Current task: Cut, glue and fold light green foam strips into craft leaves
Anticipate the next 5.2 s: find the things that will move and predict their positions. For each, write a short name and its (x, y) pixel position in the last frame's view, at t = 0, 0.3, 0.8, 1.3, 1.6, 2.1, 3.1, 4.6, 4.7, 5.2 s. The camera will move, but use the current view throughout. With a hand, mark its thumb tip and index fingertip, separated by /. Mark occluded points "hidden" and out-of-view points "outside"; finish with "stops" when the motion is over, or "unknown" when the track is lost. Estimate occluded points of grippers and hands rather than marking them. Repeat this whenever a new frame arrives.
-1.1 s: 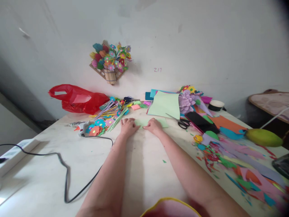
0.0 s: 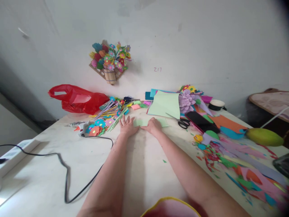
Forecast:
left hand: (139, 126)/(133, 118) (139, 126)/(134, 118) (145, 126)/(139, 118) (143, 126)/(137, 119) (137, 126)/(132, 119) (135, 125)/(131, 119) (138, 124)/(132, 126) (134, 115)/(132, 117) (136, 115)/(134, 118) (144, 120)/(141, 122)
right hand: (141, 127)/(148, 127) (148, 127)/(151, 128) (149, 127)/(152, 127) (150, 126)/(153, 128) (150, 127)/(155, 127) (152, 125)/(154, 117) unknown

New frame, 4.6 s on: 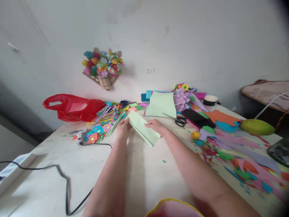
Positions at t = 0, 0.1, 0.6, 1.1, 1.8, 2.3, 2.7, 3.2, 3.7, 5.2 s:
light green foam strip: (143, 128) (143, 127) (144, 123) (140, 118) (139, 111) (138, 115) (138, 116) (137, 117) (136, 118) (127, 116)
black-handled scissors: (176, 120) (176, 120) (176, 120) (176, 120) (176, 120) (176, 120) (176, 120) (174, 118) (165, 120) (151, 118)
left hand: (130, 118)/(129, 121) (132, 118)/(131, 121) (141, 122)/(138, 125) (140, 121)/(137, 124) (144, 123)/(140, 125) (138, 119)/(137, 122) (136, 119)/(135, 121) (135, 120)/(133, 120) (133, 120)/(132, 120) (126, 120)/(125, 119)
right hand: (144, 125)/(146, 128) (145, 124)/(146, 127) (146, 121)/(146, 124) (146, 122)/(145, 124) (145, 121)/(145, 122) (146, 121)/(146, 124) (162, 115)/(162, 117) (176, 120)/(177, 118) (168, 122)/(169, 120) (153, 118)/(153, 121)

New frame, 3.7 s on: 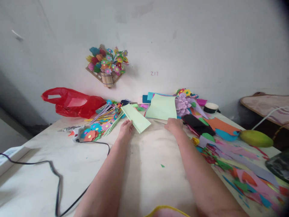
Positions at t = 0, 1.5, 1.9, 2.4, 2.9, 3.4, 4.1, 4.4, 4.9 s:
light green foam strip: (136, 119) (128, 116) (126, 115) (127, 115) (128, 115) (129, 115) stops
black-handled scissors: (167, 124) (155, 120) (156, 127) (148, 129) stops
left hand: (133, 121)/(132, 121) (127, 120)/(125, 119) (126, 120)/(124, 118) (127, 120)/(125, 119) (128, 120)/(126, 119) (128, 120)/(127, 119) (128, 120)/(127, 119) (128, 120)/(127, 119) (126, 119)/(125, 119)
right hand: (168, 126)/(169, 124) (154, 120)/(153, 123) (156, 126)/(155, 130) (146, 131)/(146, 134) (145, 131)/(144, 134) (145, 132)/(145, 134) (146, 132)/(145, 134) stops

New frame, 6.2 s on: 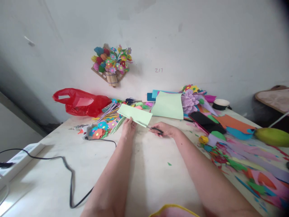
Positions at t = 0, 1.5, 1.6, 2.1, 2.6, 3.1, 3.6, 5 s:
light green foam strip: (135, 115) (139, 115) (139, 115) (139, 116) (129, 113) (148, 121) (151, 130) (152, 125)
black-handled scissors: (153, 128) (153, 128) (153, 128) (153, 128) (159, 123) (167, 119) (171, 121) (171, 121)
left hand: (132, 117)/(132, 117) (134, 117)/(134, 118) (134, 117)/(134, 118) (135, 117)/(135, 117) (129, 116)/(129, 118) (143, 118)/(142, 121) (150, 124)/(149, 123) (144, 122)/(145, 123)
right hand: (150, 131)/(150, 133) (151, 130)/(155, 133) (151, 130)/(154, 133) (150, 131)/(151, 132) (155, 124)/(156, 126) (167, 122)/(169, 121) (155, 116)/(156, 119) (157, 117)/(157, 120)

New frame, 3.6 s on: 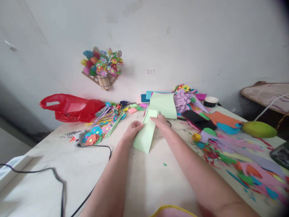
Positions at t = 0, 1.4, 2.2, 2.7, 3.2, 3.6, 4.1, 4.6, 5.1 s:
light green foam strip: (146, 132) (147, 127) (139, 128) (138, 124) (139, 129) (139, 129) (140, 128) (139, 129) (138, 133)
white hot glue gun with black cord: (80, 137) (80, 137) (80, 137) (76, 137) (101, 124) (124, 113) (149, 115) stops
left hand: (144, 125)/(143, 125) (139, 124)/(139, 125) (110, 121)/(110, 122) (85, 140)/(76, 138) unknown
right hand: (150, 118)/(151, 120) (151, 118)/(151, 121) (144, 125)/(146, 128) (134, 135)/(134, 129) (116, 144)/(114, 140) (126, 114)/(124, 117) (145, 117)/(145, 116) (144, 118)/(145, 119) (145, 117)/(147, 121)

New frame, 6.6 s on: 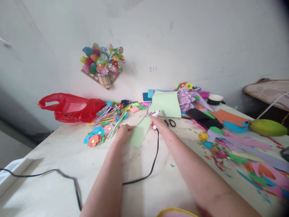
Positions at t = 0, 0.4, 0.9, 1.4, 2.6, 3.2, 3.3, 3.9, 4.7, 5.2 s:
left hand: (132, 130)/(135, 127) (132, 130)/(135, 127) (132, 130)/(135, 127) (132, 129)/(135, 127) (133, 129)/(135, 128) (132, 129)/(135, 128) (133, 129)/(135, 128) (132, 128)/(134, 127) (128, 135)/(129, 134) (127, 137)/(128, 136)
right hand: (150, 116)/(151, 120) (150, 116)/(151, 120) (150, 116)/(152, 120) (149, 116)/(152, 120) (149, 116)/(151, 122) (147, 117)/(150, 122) (146, 118)/(150, 122) (146, 119)/(148, 123) stops

